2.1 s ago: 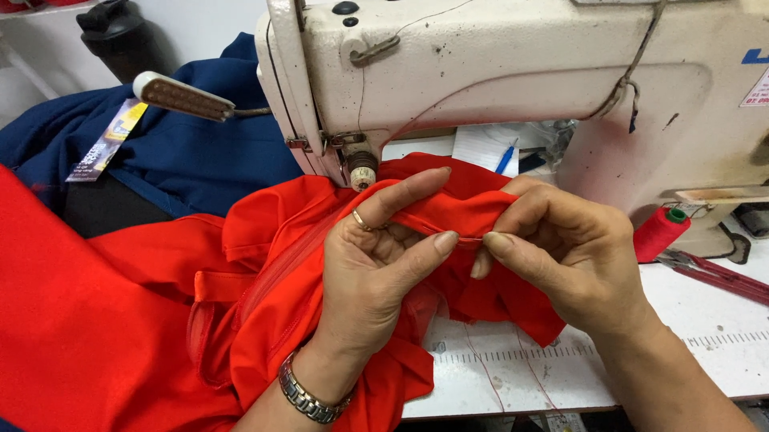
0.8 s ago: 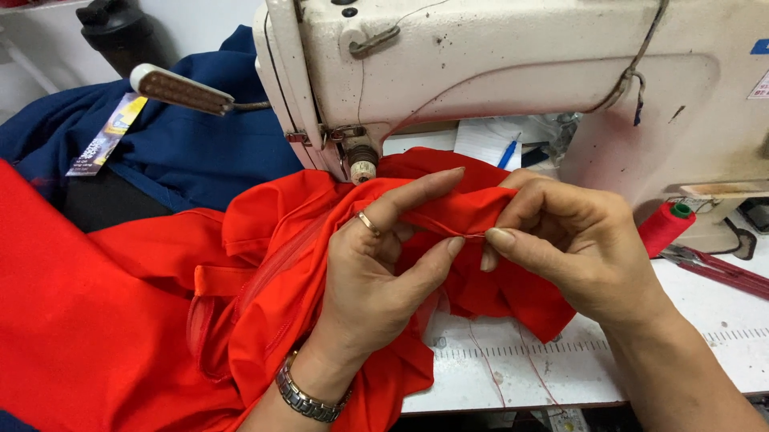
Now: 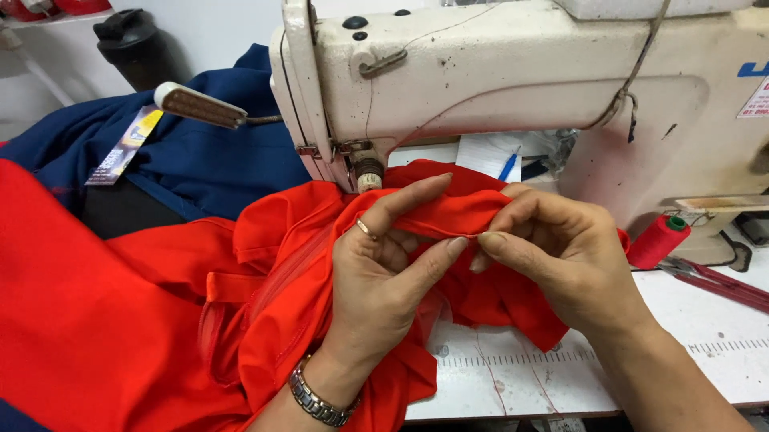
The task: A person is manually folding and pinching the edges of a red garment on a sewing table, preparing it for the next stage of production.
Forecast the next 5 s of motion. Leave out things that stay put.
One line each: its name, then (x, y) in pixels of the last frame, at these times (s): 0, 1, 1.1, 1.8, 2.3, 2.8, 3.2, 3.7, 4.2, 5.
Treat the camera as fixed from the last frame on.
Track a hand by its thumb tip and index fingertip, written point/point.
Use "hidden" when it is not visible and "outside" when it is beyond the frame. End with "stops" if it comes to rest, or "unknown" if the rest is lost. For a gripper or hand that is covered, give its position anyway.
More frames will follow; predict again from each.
left hand: (464, 243)/(445, 179) (458, 241)/(439, 177) (459, 242)/(440, 179) (457, 234)/(440, 181) (439, 226)/(427, 182) (437, 227)/(427, 182) (445, 230)/(433, 181) stops
right hand: (485, 239)/(492, 246) (491, 237)/(499, 247) (487, 239)/(495, 248) (483, 233)/(511, 243) (486, 230)/(520, 247) stops

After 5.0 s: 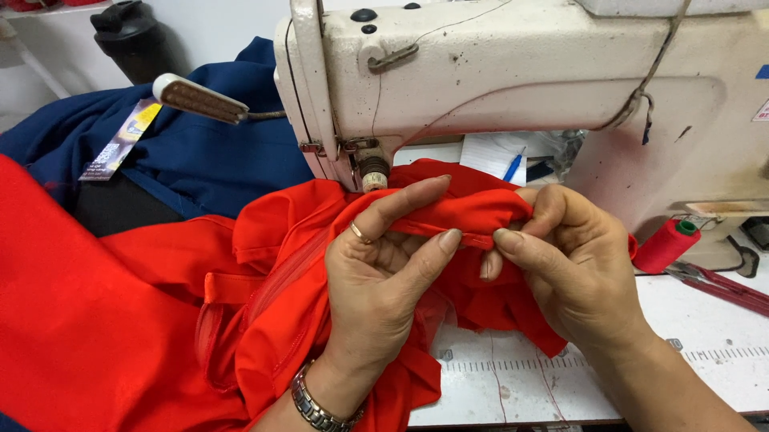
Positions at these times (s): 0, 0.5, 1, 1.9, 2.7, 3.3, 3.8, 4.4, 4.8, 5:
left hand: (456, 237)/(441, 185) (453, 237)/(436, 184) (457, 239)/(442, 182) (454, 238)/(441, 184) (459, 246)/(450, 184) (461, 246)/(454, 184) (462, 246)/(455, 186) (464, 246)/(455, 190) stops

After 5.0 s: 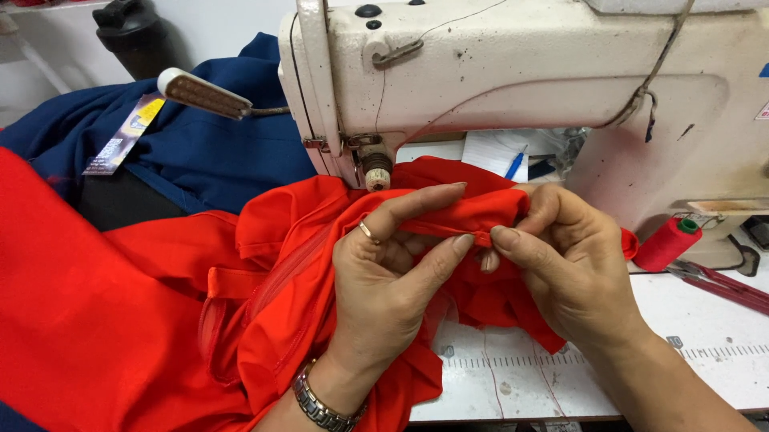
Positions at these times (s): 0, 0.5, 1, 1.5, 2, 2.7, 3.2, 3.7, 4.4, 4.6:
left hand: (469, 242)/(458, 188) (469, 241)/(459, 187) (488, 257)/(484, 195) (440, 201)/(452, 160) (446, 236)/(436, 192) (439, 235)/(420, 188) (440, 237)/(422, 190) stops
right hand: (499, 234)/(529, 249) (500, 235)/(531, 247) (498, 234)/(526, 248) (513, 214)/(543, 232) (488, 239)/(513, 248) (492, 235)/(516, 247) stops

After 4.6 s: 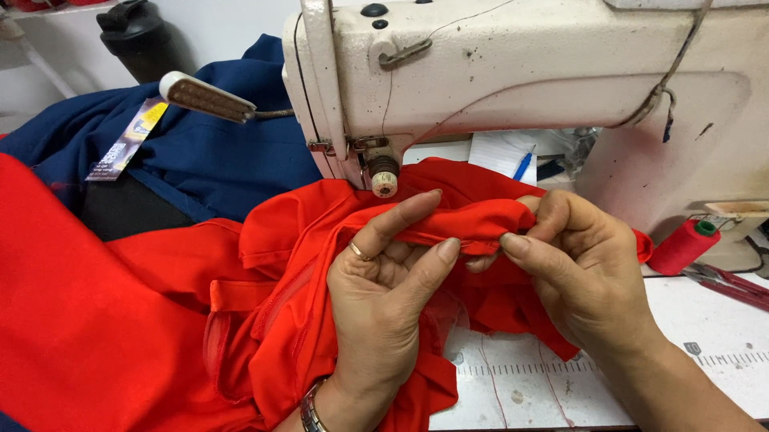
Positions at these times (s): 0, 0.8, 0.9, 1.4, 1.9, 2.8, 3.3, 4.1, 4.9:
left hand: (455, 249)/(436, 198) (455, 249)/(435, 198) (453, 250)/(436, 197) (456, 250)/(440, 198) (465, 258)/(444, 197) (467, 259)/(447, 201) (472, 262)/(452, 203) (470, 263)/(450, 204) (467, 258)/(439, 200)
right hand: (507, 240)/(534, 256) (508, 242)/(533, 255) (507, 242)/(534, 254) (509, 243)/(539, 252) (518, 245)/(550, 256) (514, 251)/(538, 259) (521, 251)/(547, 264) (518, 250)/(543, 263) (503, 248)/(528, 259)

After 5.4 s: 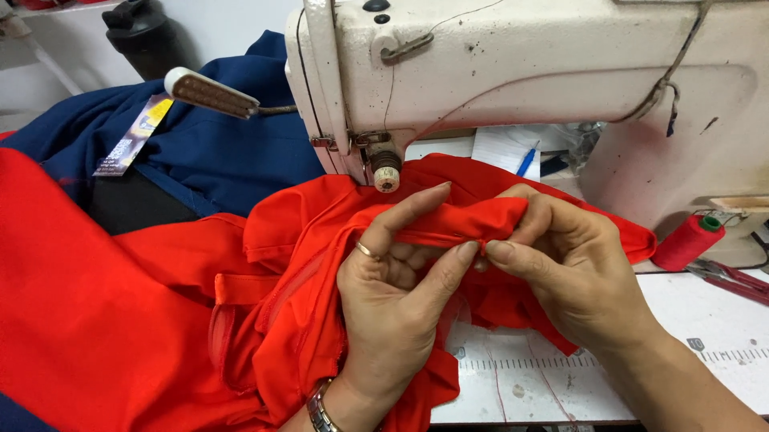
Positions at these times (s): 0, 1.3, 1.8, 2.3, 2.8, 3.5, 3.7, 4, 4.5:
left hand: (472, 250)/(445, 191) (445, 235)/(427, 189) (456, 240)/(442, 193) (455, 242)/(431, 189) (453, 241)/(432, 189) (456, 244)/(436, 193) (458, 247)/(442, 192) (469, 252)/(448, 186) (467, 253)/(449, 193)
right hand: (492, 250)/(520, 262) (503, 236)/(525, 250) (506, 230)/(534, 248) (505, 236)/(532, 246) (505, 235)/(531, 248) (510, 237)/(537, 247) (513, 236)/(548, 247) (519, 238)/(552, 249) (518, 241)/(544, 253)

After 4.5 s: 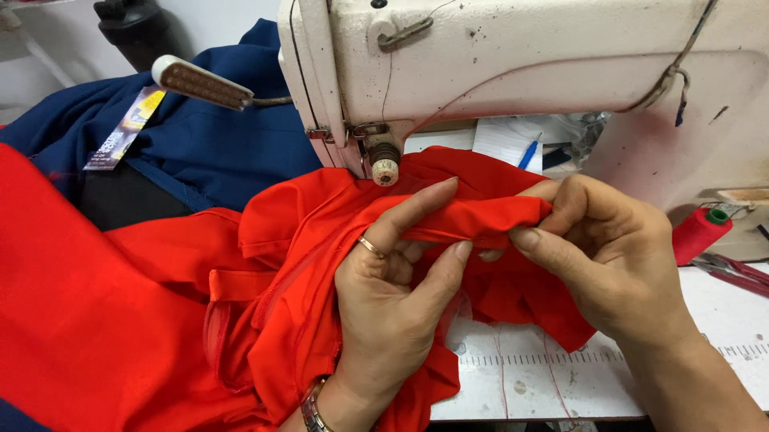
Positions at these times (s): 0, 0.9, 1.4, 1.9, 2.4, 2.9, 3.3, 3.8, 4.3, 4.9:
left hand: (468, 248)/(450, 185) (469, 247)/(449, 185) (471, 247)/(452, 187) (470, 242)/(457, 191) (491, 242)/(459, 182) (466, 249)/(440, 202) (483, 249)/(429, 191) (486, 250)/(441, 193) (463, 229)/(430, 189) (463, 230)/(428, 191)
right hand: (521, 235)/(548, 248) (509, 235)/(535, 245) (498, 241)/(525, 249) (499, 235)/(528, 249) (506, 238)/(542, 251) (515, 233)/(556, 250) (521, 237)/(559, 247) (519, 238)/(554, 244) (514, 222)/(554, 241) (515, 219)/(552, 240)

